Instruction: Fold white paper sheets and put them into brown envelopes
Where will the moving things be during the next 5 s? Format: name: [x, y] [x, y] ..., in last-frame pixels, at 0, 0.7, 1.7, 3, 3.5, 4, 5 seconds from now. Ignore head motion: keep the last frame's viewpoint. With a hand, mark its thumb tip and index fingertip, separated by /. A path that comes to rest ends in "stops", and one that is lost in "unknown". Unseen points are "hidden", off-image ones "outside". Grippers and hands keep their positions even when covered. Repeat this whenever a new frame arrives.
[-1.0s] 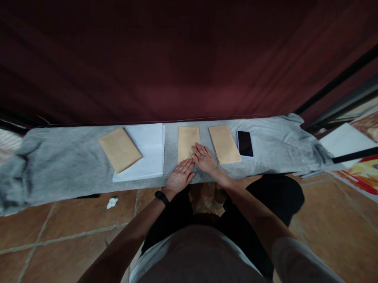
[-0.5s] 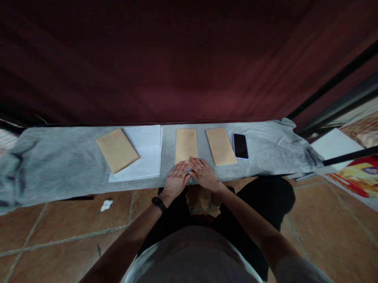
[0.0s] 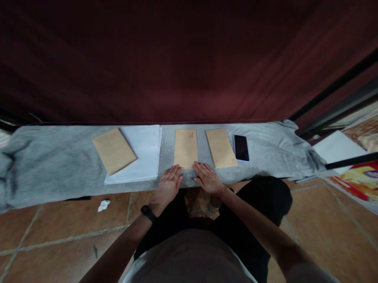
left hand: [181, 178]/[183, 167] [194, 144]/[193, 136] [196, 159]/[199, 150] [191, 179]/[189, 166] [192, 179]/[190, 166] [191, 180]/[190, 166] [189, 179]/[187, 170]
right hand: [195, 179]/[193, 167] [195, 177]/[193, 166] [196, 176]/[192, 166] [190, 170]/[186, 162] [188, 159]/[186, 152] [184, 152]/[185, 143] [179, 162]/[175, 156]

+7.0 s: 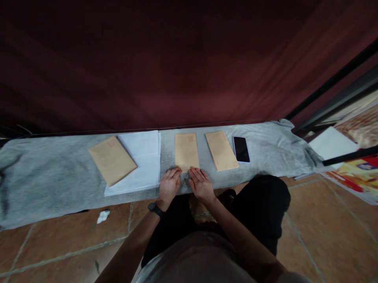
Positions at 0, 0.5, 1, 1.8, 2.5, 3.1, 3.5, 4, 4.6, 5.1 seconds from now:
brown paper envelope: [187, 152] [186, 152] [186, 152] [187, 152] [187, 151] [187, 151] [187, 152] [187, 153] [187, 150] [195, 148]
left hand: [179, 176]/[183, 173] [197, 178]/[197, 167] [196, 181]/[191, 167] [194, 179]/[192, 167] [194, 167]/[190, 155] [187, 178]/[187, 166] [186, 177]/[184, 165] [185, 178]/[180, 166] [181, 169]/[179, 162] [191, 167]/[189, 161]
right hand: [190, 180]/[188, 171] [196, 180]/[193, 171] [195, 181]/[191, 171] [196, 180]/[192, 170] [195, 180]/[192, 171] [191, 179]/[191, 170] [189, 180]/[188, 170] [195, 180]/[195, 169] [194, 178]/[195, 168] [194, 166]/[188, 171]

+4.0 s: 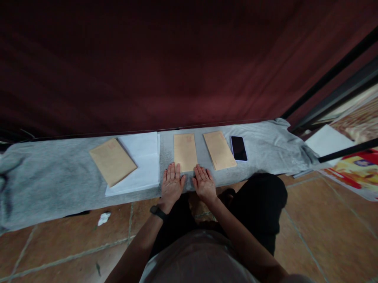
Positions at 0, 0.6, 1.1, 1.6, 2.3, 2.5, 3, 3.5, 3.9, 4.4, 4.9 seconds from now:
brown paper envelope: [185, 153] [185, 150] [193, 148] [189, 154] [184, 154] stops
left hand: [184, 177]/[179, 166] [180, 168]/[178, 162] [190, 166]/[187, 161] [184, 169]/[183, 173] [179, 172]/[177, 171] [178, 171]/[177, 169] [189, 178]/[190, 168] [190, 184]/[186, 170] [186, 185]/[180, 172] [192, 181]/[192, 169] [189, 183]/[189, 172]
right hand: [193, 179]/[194, 168] [192, 177]/[193, 168] [192, 165]/[187, 170] [185, 170]/[180, 176] [186, 185]/[184, 174] [186, 183]/[185, 172] [189, 181]/[187, 171] [191, 181]/[189, 170] [195, 181]/[195, 170] [197, 179]/[195, 170] [182, 171]/[179, 164]

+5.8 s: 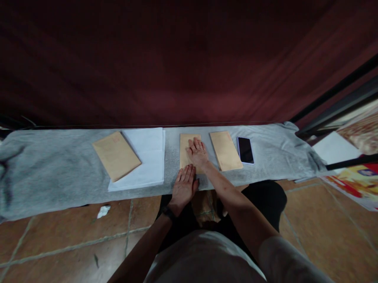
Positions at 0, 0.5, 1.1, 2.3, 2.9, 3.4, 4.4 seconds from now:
left hand: [196, 181]/[196, 168] [196, 181]/[196, 168] [196, 181]/[195, 171] [192, 186]/[186, 173] [197, 182]/[198, 171] [190, 185]/[192, 172] [188, 186]/[184, 173]
right hand: [188, 149]/[190, 141] [185, 143]/[186, 135] [183, 160]/[179, 153] [198, 184]/[198, 172] [200, 183]/[198, 172] [191, 185]/[190, 172] [201, 185]/[200, 172]

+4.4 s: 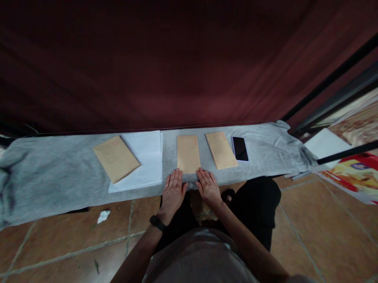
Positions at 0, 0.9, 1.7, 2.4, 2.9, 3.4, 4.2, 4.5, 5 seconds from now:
left hand: [185, 185]/[182, 173] [197, 184]/[195, 172] [191, 184]/[188, 172] [191, 184]/[188, 172] [189, 185]/[188, 172] [189, 180]/[187, 168] [193, 178]/[188, 164] [194, 178]/[187, 164] [191, 174]/[189, 164]
right hand: [198, 183]/[196, 171] [199, 183]/[197, 172] [198, 182]/[197, 172] [198, 182]/[197, 172] [191, 184]/[189, 172] [198, 181]/[197, 171] [200, 169]/[200, 163] [200, 166]/[199, 162] [198, 169]/[197, 162]

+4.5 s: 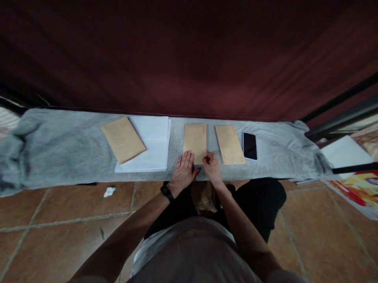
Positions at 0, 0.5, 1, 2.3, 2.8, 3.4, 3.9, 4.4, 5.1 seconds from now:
left hand: [198, 169]/[193, 155] [195, 164]/[195, 155] [201, 141]/[201, 132] [196, 174]/[199, 163] [190, 176]/[192, 164] [195, 177]/[196, 164] [200, 179]/[201, 166] [200, 180]/[201, 166] [192, 172]/[190, 160]
right hand: [205, 158]/[205, 154] [203, 161]/[203, 154] [202, 162]/[201, 154] [203, 163]/[202, 157] [198, 173]/[199, 162] [202, 173]/[203, 164] [206, 166]/[205, 162] [207, 161]/[206, 159] [206, 161]/[205, 158]

